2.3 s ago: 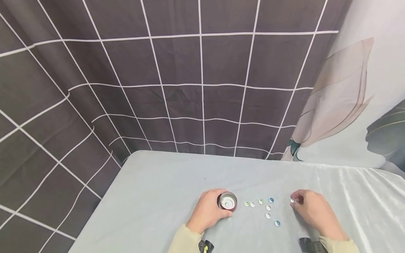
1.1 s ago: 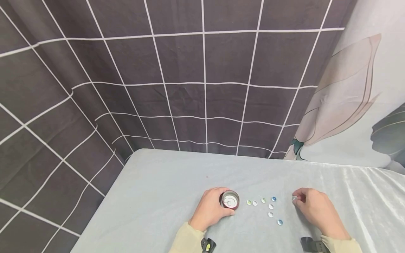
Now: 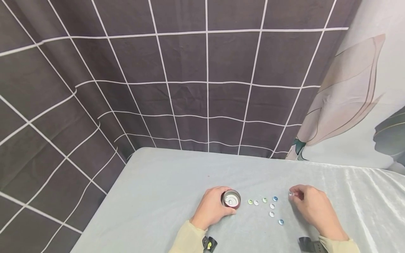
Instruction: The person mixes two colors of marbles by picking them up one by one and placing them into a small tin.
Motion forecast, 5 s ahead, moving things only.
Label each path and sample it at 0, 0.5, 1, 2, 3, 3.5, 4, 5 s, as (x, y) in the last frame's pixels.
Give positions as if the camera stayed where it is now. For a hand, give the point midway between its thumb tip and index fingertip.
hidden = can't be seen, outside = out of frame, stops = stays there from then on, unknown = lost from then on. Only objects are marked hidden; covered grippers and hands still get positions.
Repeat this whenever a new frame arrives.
clear white glass marble: (291, 194) (288, 193) (283, 193) (273, 194) (262, 196) (258, 198) (253, 199) (244, 198)
right hand: (296, 195) (292, 194) (287, 193) (276, 194) (264, 198) (260, 199) (256, 201) (246, 200)

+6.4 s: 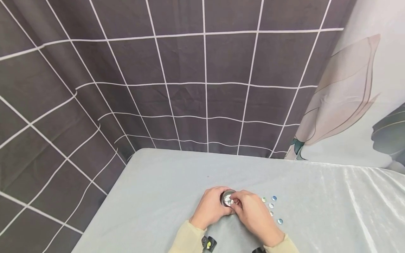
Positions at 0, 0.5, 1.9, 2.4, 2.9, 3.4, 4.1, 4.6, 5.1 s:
right hand: (234, 204) (234, 206) (235, 205) (235, 205) (238, 205) (241, 204) (247, 201) (254, 199) (260, 196)

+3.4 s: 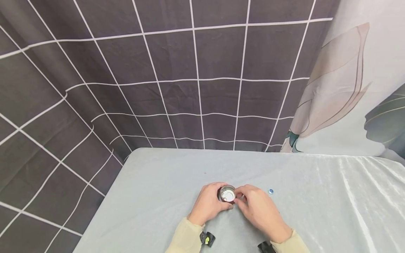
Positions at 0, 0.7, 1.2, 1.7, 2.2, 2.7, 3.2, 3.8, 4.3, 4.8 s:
right hand: (238, 199) (244, 196) (250, 193) (256, 190) (262, 188) (268, 189) (272, 191) (273, 192) stops

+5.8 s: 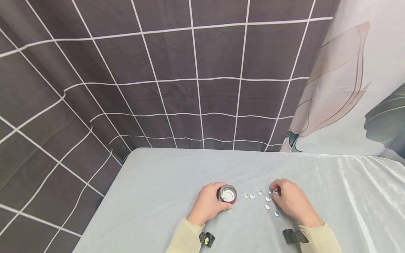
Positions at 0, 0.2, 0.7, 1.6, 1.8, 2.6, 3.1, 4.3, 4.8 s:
blue glass marble: (271, 191) (271, 191) (271, 191) (271, 189) (271, 188) (270, 187) (269, 187) (264, 187) (262, 188)
right hand: (275, 194) (275, 194) (275, 194) (275, 193) (275, 193) (274, 191) (272, 191) (268, 191) (265, 191)

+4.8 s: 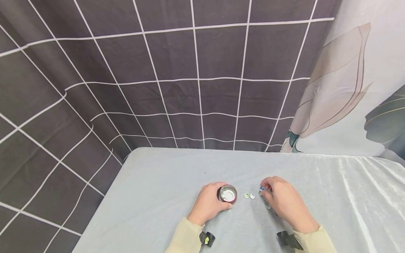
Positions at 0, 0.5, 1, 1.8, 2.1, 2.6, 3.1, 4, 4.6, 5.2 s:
blue glass marble: (262, 188) (260, 189) (255, 190) (249, 193) (246, 193) (242, 195) (237, 195) (233, 195) stops
right hand: (266, 191) (263, 192) (258, 194) (251, 196) (249, 196) (244, 197) (240, 198) (235, 198) stops

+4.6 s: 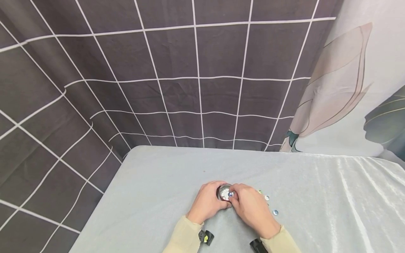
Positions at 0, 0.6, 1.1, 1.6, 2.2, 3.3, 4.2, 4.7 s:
right hand: (233, 198) (233, 199) (233, 200) (233, 200) (234, 200) (244, 197) (252, 194) (255, 194)

